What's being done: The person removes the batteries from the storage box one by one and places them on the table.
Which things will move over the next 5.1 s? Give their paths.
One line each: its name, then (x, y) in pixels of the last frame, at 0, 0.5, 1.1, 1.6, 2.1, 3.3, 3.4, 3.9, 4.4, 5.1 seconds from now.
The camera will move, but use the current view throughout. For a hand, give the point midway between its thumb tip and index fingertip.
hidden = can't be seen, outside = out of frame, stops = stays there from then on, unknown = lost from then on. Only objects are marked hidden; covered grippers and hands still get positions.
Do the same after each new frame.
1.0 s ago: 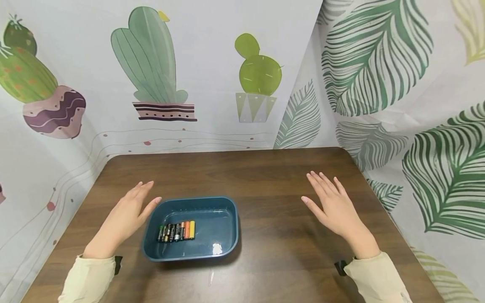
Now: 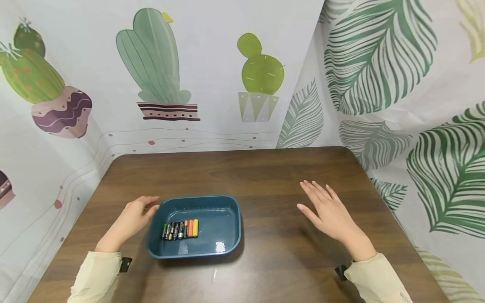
right hand: (301, 195) (300, 200) (300, 205) (292, 202) (280, 193) (243, 179) (239, 179) (218, 182) (196, 194) (181, 215)

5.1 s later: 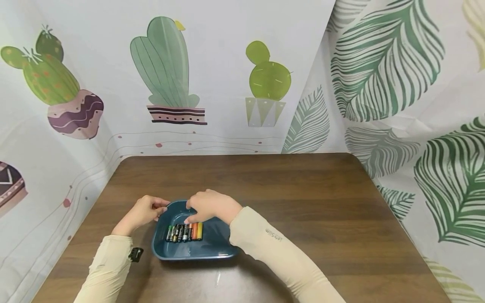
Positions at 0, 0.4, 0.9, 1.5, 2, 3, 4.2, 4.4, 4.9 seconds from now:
yellow battery: (200, 231) (200, 231) hidden hidden hidden hidden (222, 217) (226, 215) (239, 211)
right hand: (187, 217) (194, 229) (197, 234) (196, 235) (197, 235) (201, 231) (221, 219) (226, 218) (241, 214)

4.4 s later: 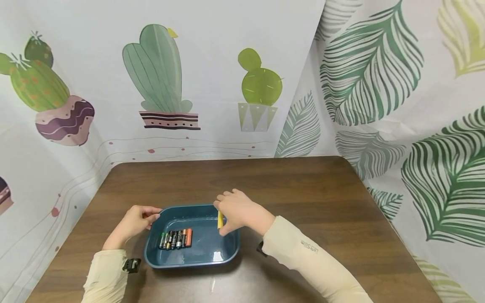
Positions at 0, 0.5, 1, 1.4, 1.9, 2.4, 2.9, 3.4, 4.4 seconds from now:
yellow battery: (221, 220) (233, 215) (250, 214) (249, 221) stops
right hand: (220, 222) (235, 218) (252, 217) (251, 224) (251, 228) (251, 228) (251, 227) (243, 213) (200, 211)

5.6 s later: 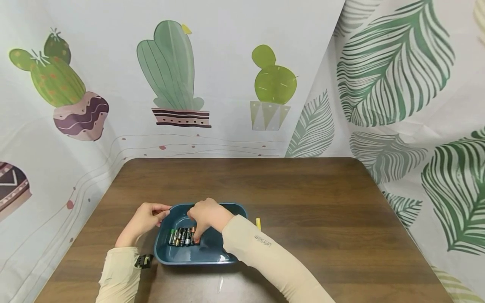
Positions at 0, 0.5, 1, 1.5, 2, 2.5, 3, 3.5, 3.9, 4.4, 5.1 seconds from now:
orange battery: hidden hidden hidden hidden (199, 233) (203, 226) (216, 218) (229, 211) (243, 209) (261, 217) (264, 226)
right hand: (193, 233) (194, 237) (194, 238) (196, 237) (199, 233) (204, 228) (216, 221) (231, 215) (244, 212) (263, 220) (267, 229)

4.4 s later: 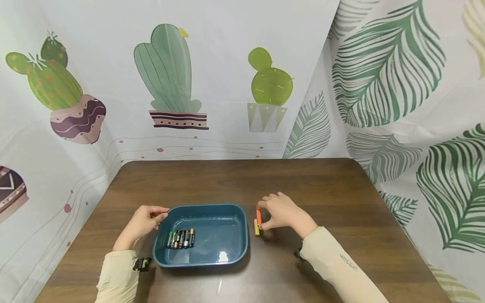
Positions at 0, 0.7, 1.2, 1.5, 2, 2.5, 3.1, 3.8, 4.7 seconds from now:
right hand: (261, 221) (265, 230) (264, 231) (264, 231) (264, 230) (254, 211) (213, 213) (187, 230) (189, 240)

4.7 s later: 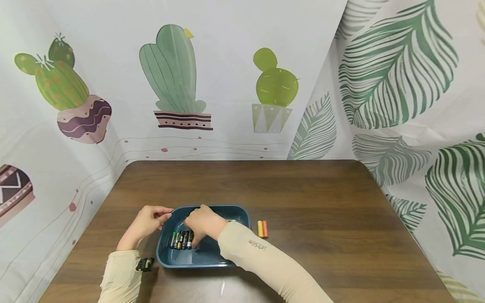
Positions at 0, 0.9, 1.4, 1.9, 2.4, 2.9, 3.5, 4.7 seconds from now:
black battery with copper top: hidden hidden hidden (201, 229) (214, 220) (230, 214) (251, 212) (271, 228)
right hand: (192, 241) (195, 242) (195, 240) (201, 233) (215, 224) (232, 218) (253, 218) (273, 230)

